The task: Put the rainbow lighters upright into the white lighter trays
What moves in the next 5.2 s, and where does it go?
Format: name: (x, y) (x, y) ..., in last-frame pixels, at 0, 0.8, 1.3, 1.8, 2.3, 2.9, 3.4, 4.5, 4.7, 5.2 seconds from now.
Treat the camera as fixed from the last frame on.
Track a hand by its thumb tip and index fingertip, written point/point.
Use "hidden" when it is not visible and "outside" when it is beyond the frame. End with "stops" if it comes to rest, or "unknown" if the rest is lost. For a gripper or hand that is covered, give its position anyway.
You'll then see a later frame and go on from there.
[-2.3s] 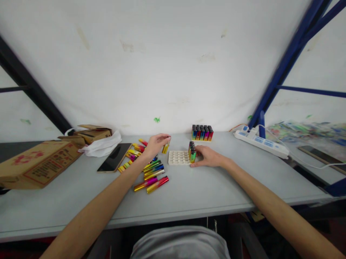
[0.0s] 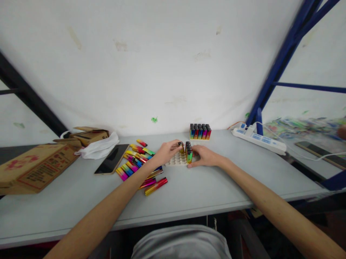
blue and gold lighter: (157, 169) (154, 169) (161, 149) (167, 146) (167, 149) (177, 146) (182, 151) stops
bronze and gold lighter: (155, 174) (155, 174) (155, 174) (155, 174) (155, 174) (155, 174) hidden (156, 175) (156, 171) (167, 143)
left hand: (184, 147)/(184, 147) (159, 167)/(155, 164) (166, 151)/(164, 149) (170, 137)/(173, 144) (170, 145)/(167, 154) (179, 147)/(179, 147) (183, 153)/(185, 150) (161, 176)/(158, 173) (162, 170)/(159, 169) (172, 139)/(170, 147)

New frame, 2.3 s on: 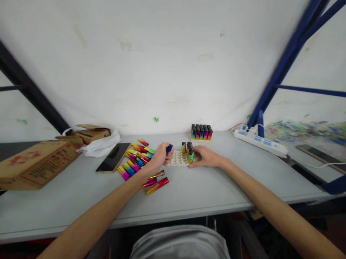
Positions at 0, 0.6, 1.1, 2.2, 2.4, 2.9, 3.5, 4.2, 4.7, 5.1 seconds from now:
blue and gold lighter: (169, 149) (179, 146) (183, 151) (184, 149) (184, 149) (184, 149) (184, 149) hidden hidden hidden
bronze and gold lighter: (156, 175) (156, 175) hidden (158, 174) (158, 170) (169, 143) (167, 147) (184, 151) stops
left hand: (172, 144)/(168, 154) (181, 147)/(181, 148) (184, 153)/(187, 150) (162, 175)/(159, 173) (163, 170)/(160, 169) (174, 139)/(172, 147) (170, 140)/(169, 150) (185, 151)/(187, 150) (184, 152)/(183, 143) unknown

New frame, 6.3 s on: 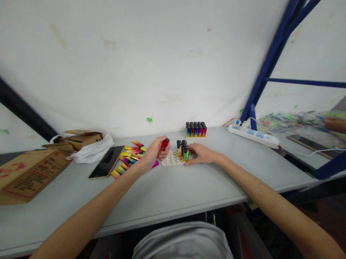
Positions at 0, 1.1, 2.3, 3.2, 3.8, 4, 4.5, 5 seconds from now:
red and gold lighter: (164, 145) (165, 153) (179, 150) stops
green and gold lighter: (144, 151) (144, 151) (144, 151) (150, 138) (163, 156) (165, 157) (163, 150) (168, 156)
left hand: (167, 137)/(165, 150) (168, 145)/(169, 155) (180, 153)/(177, 146) (154, 141)/(155, 139) (172, 154)/(165, 163) (173, 155)/(167, 163) (170, 147)/(167, 151) (175, 149)/(174, 155)

